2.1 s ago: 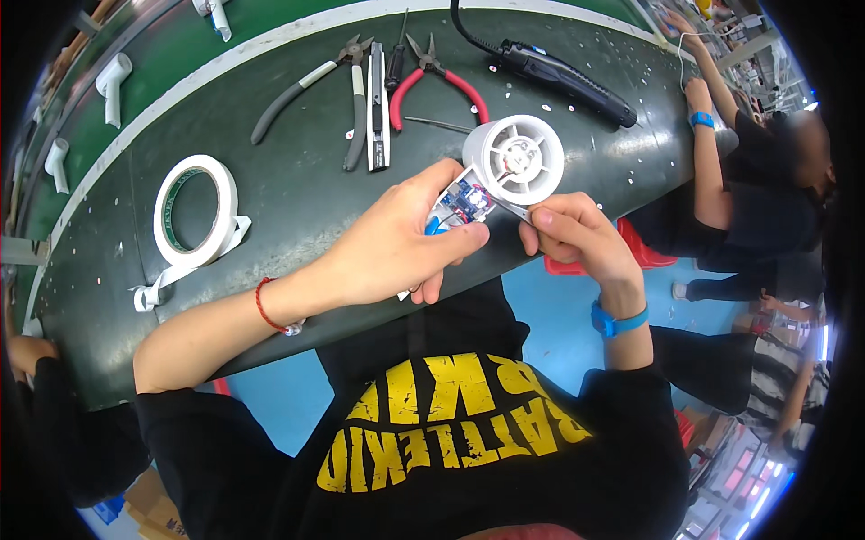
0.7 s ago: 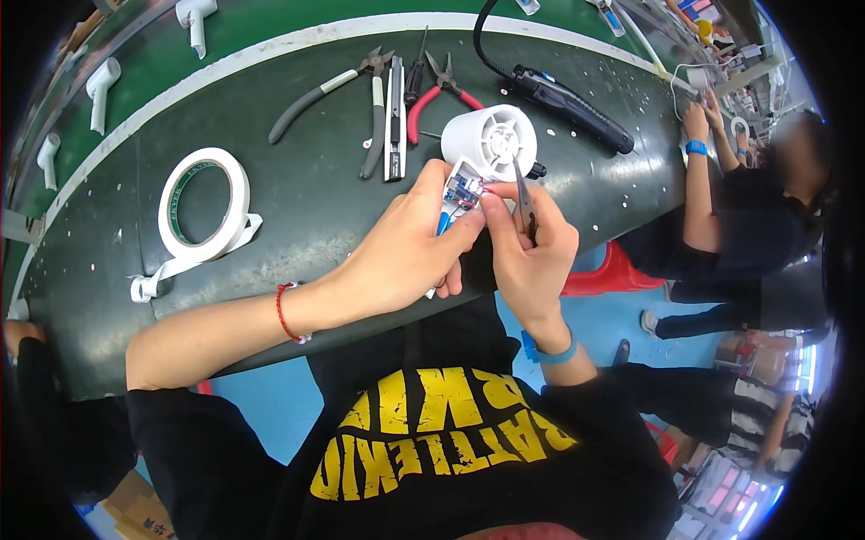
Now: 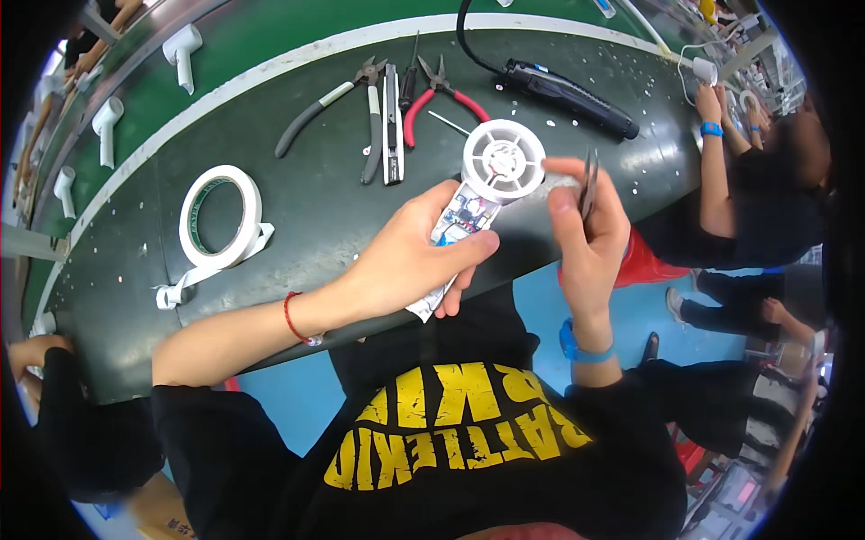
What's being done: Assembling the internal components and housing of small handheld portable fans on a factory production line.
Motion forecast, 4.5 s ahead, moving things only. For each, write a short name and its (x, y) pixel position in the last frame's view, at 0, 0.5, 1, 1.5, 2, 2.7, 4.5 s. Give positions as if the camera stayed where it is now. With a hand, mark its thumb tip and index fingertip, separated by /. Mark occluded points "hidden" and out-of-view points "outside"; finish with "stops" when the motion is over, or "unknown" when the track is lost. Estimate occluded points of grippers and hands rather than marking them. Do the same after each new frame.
white fan body with circuit board and blue battery: (466, 216) (401, 254) (400, 245) (410, 238) (404, 245) (396, 244) (410, 171)
white round fan motor and blade insert: (504, 159) (457, 213) (441, 217) (455, 208) (431, 233) (425, 232) (604, 205)
metal tweezers: (588, 186) (540, 188) (577, 134) stops
left hand: (495, 237)/(483, 226) (441, 283)/(428, 272) (424, 259)/(406, 201) (426, 254)/(399, 221) (428, 259)/(400, 225) (423, 260)/(396, 224) (576, 242)/(642, 144)
right hand: (555, 191)/(546, 167) (538, 200)/(529, 169) (450, 241)/(430, 180) (484, 94)/(452, 50) (476, 231)/(439, 204) (470, 253)/(419, 200) (638, 257)/(661, 210)

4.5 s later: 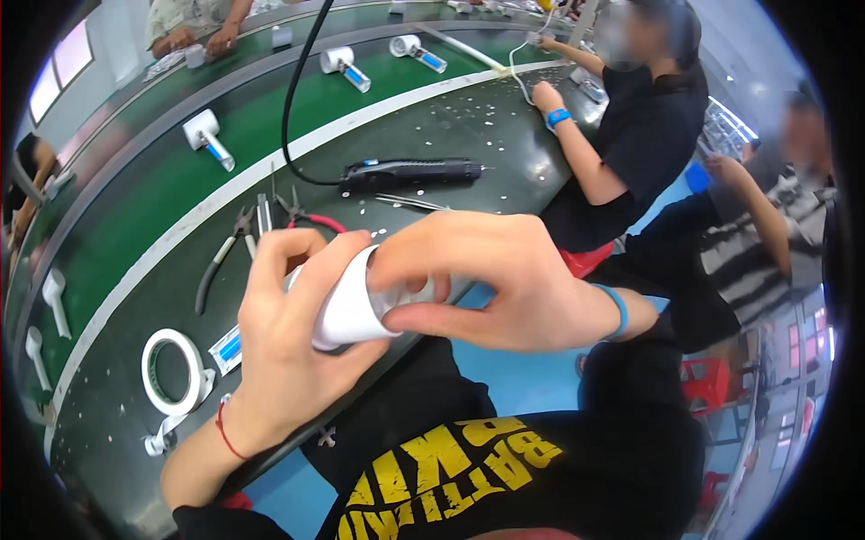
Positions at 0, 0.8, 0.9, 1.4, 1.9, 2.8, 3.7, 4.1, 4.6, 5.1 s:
white fan body with circuit board and blue battery: (232, 346) (232, 346) (232, 346) (232, 346) (232, 346) (232, 346) (310, 253) (287, 276) (361, 279) (297, 263)
white round fan motor and blade insert: (354, 300) (378, 317) (384, 315) (391, 322) (382, 324) (399, 243) (431, 195) (387, 217) (385, 228) (327, 186)
left hand: (376, 324)/(366, 239) (398, 340)/(384, 268) (405, 338)/(390, 265) (405, 348)/(397, 273) (402, 345)/(393, 275) (408, 315)/(355, 233) (333, 284)/(311, 258) (324, 278)/(310, 260) (350, 293)/(334, 234) (303, 197)/(337, 178)
right hand: (403, 322)/(383, 287) (417, 327)/(391, 286) (423, 327)/(399, 288) (432, 323)/(414, 293) (416, 333)/(397, 297) (434, 294)/(422, 213) (438, 219)/(385, 191) (402, 243)/(360, 194) (383, 278)/(339, 226) (368, 204)/(346, 131)

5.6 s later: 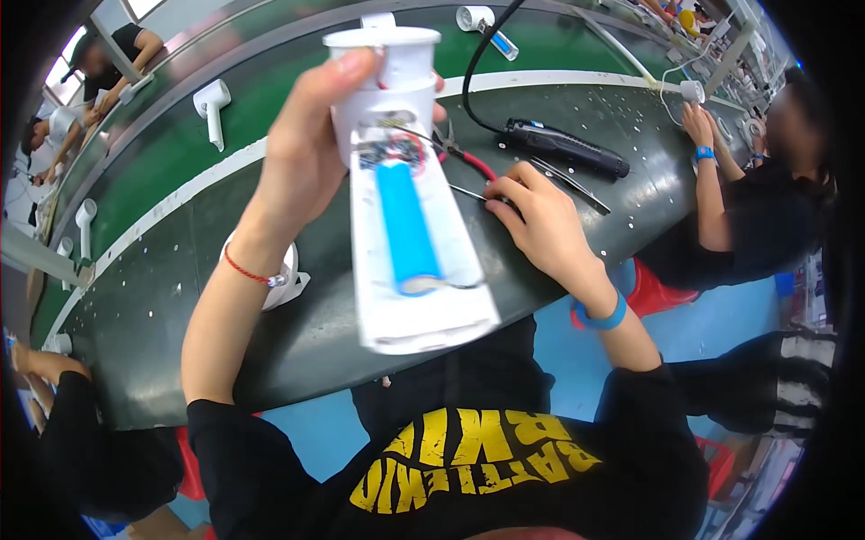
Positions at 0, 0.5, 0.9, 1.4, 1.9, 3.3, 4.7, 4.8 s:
white fan body with circuit board and blue battery: (392, 153) (447, 248) (451, 295) (441, 298) (445, 269) (509, 282) (527, 257) (526, 263)
white round fan motor and blade insert: (384, 57) (446, 121) (463, 162) (457, 160) (431, 147) (520, 164) stops
metal tweezers: (570, 185) (570, 185) (570, 185) (570, 185) (570, 185) (546, 253) (626, 244) (585, 278)
black-handled screwdriver: (489, 200) (543, 232) (548, 260) (549, 259) (490, 224) hidden (545, 212) (545, 212)
left hand: (355, 55)/(430, 66) (452, 160)/(463, 113) (458, 221)/(480, 138) (436, 194)/(487, 157) (425, 183)/(457, 140) (534, 223)/(534, 156) (539, 192)/(527, 127) (542, 202)/(527, 128)
right hand: (496, 209)/(497, 196) (555, 232)/(549, 225) (525, 252)/(519, 243) (544, 269)/(528, 258) (505, 243)/(497, 222) (564, 243)/(542, 244) (572, 271)/(581, 241) (546, 253)/(561, 239)

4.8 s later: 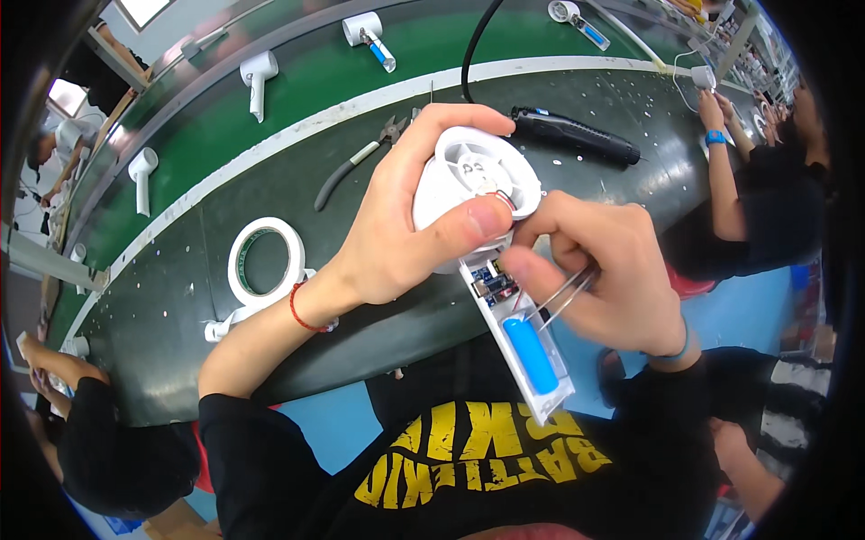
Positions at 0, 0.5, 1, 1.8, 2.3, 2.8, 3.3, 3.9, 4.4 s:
white fan body with circuit board and blue battery: (493, 281) (493, 277) (482, 277) (543, 239) (531, 241) (541, 240) (524, 247) stops
white round fan motor and blade insert: (484, 173) (484, 178) (464, 189) (503, 175) (496, 163) (509, 160) (508, 209) stops
metal tweezers: (565, 296) (556, 295) (527, 342) (596, 311) (575, 317) (598, 292) (581, 242) (580, 238) (557, 215)
left hand: (506, 214)/(497, 125) (511, 238)/(490, 119) (492, 267)/(463, 130) (515, 256)/(532, 188) (515, 244)/(518, 177) (508, 212)/(528, 162) (492, 239)/(527, 182) (502, 243)/(532, 183) (503, 240)/(531, 185)
right hand: (520, 268)/(540, 250) (518, 286)/(534, 269) (511, 294)/(520, 285) (561, 256)/(569, 256) (556, 282)/(574, 267) (568, 259)/(585, 254) (541, 245)/(550, 256) (568, 255)/(566, 250) (558, 254)/(551, 252)

